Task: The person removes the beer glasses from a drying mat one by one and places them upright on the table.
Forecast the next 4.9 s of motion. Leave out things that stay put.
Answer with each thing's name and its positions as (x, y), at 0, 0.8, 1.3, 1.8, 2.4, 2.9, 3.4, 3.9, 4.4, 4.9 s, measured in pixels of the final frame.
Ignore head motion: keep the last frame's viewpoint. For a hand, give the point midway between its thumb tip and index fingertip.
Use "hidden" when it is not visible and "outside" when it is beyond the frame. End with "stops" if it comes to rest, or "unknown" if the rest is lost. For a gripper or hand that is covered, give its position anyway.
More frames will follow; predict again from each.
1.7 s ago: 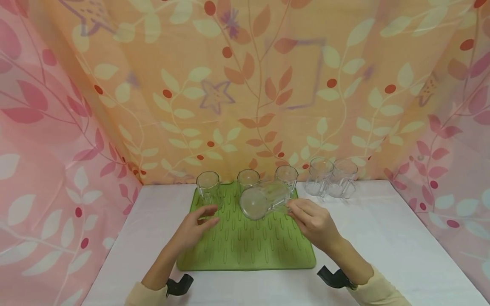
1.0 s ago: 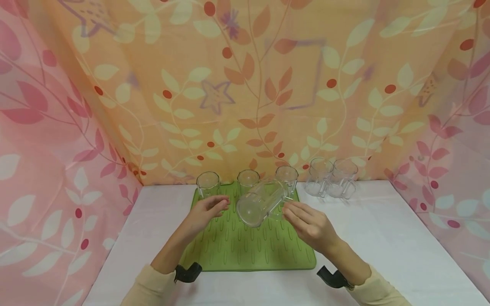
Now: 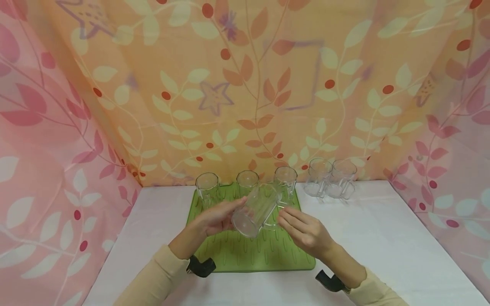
clear glass beer mug: (256, 209) (253, 212) (251, 209) (251, 205) (250, 211) (252, 218) (254, 223) stops
left hand: (248, 204) (246, 205) (245, 208) (244, 208) (243, 214) (245, 222) (245, 226) stops
right hand: (280, 222) (275, 223) (273, 224) (277, 216) (283, 210) (283, 210) (281, 215) stops

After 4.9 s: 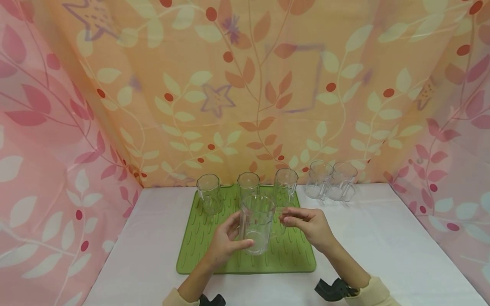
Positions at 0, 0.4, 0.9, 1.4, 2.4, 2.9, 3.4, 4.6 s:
clear glass beer mug: (257, 224) (258, 221) (268, 206) (283, 187) (320, 161) (334, 157) (351, 154) (379, 157)
left hand: (249, 226) (249, 224) (245, 223) (231, 224) (205, 235) (194, 241) (188, 249) (188, 256)
right hand: (283, 218) (284, 215) (295, 205) (309, 193) (348, 169) (363, 164) (376, 162) (403, 165)

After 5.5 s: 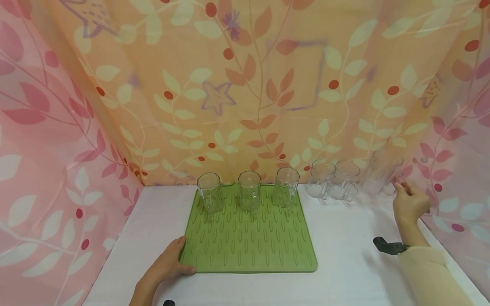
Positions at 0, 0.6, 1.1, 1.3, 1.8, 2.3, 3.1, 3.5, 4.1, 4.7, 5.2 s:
clear glass beer mug: (380, 173) (371, 181) (366, 181) stops
right hand: (401, 181) (390, 191) (383, 193) (381, 193) (380, 193) (373, 199) (323, 199) (303, 199) (294, 201) (288, 199) (288, 198)

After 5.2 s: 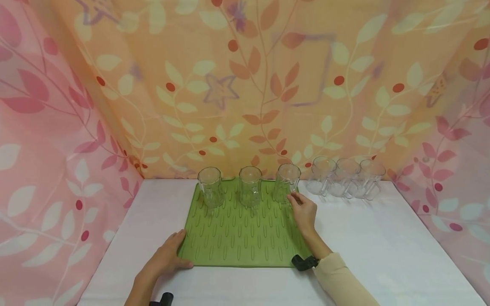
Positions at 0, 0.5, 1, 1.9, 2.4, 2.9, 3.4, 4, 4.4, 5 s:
clear glass beer mug: (286, 184) (287, 184) (288, 185) (289, 186) (291, 189) (291, 190) (289, 192) (285, 193) (281, 193) (277, 192)
right hand: (288, 195) (291, 195) (291, 196) (299, 197) (304, 199) (307, 200) (305, 204) (302, 206) (298, 207) (296, 204)

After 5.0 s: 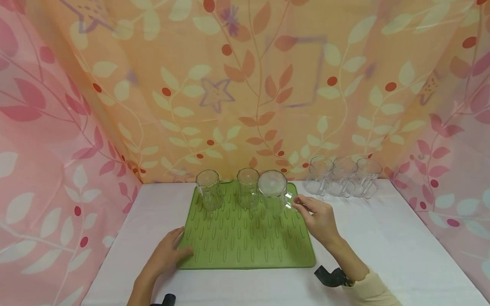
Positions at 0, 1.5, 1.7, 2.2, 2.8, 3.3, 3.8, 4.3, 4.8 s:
clear glass beer mug: (274, 192) (262, 200) (260, 203) (259, 206) (255, 210) (254, 214) stops
left hand: (186, 240) (222, 205) (225, 202) (232, 199) (243, 202) (246, 208) (246, 209) (243, 208) (242, 211)
right hand: (293, 204) (281, 215) (279, 217) (276, 221) (272, 225) (271, 228) (269, 229) (267, 231) (271, 219)

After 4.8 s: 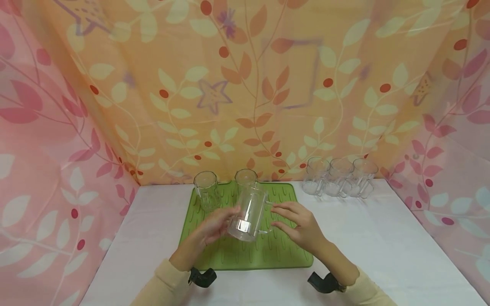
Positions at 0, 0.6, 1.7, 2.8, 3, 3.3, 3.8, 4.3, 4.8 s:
clear glass beer mug: (248, 215) (248, 217) (251, 224) (253, 227) (253, 227) (254, 228) (255, 227) (260, 219) (269, 209)
left hand: (240, 212) (242, 218) (243, 226) (244, 229) (244, 230) (245, 231) (246, 229) (240, 229) (233, 230)
right hand: (269, 219) (275, 210) (276, 213) (277, 219) (277, 221) (276, 221) (279, 220) (285, 215) (294, 210)

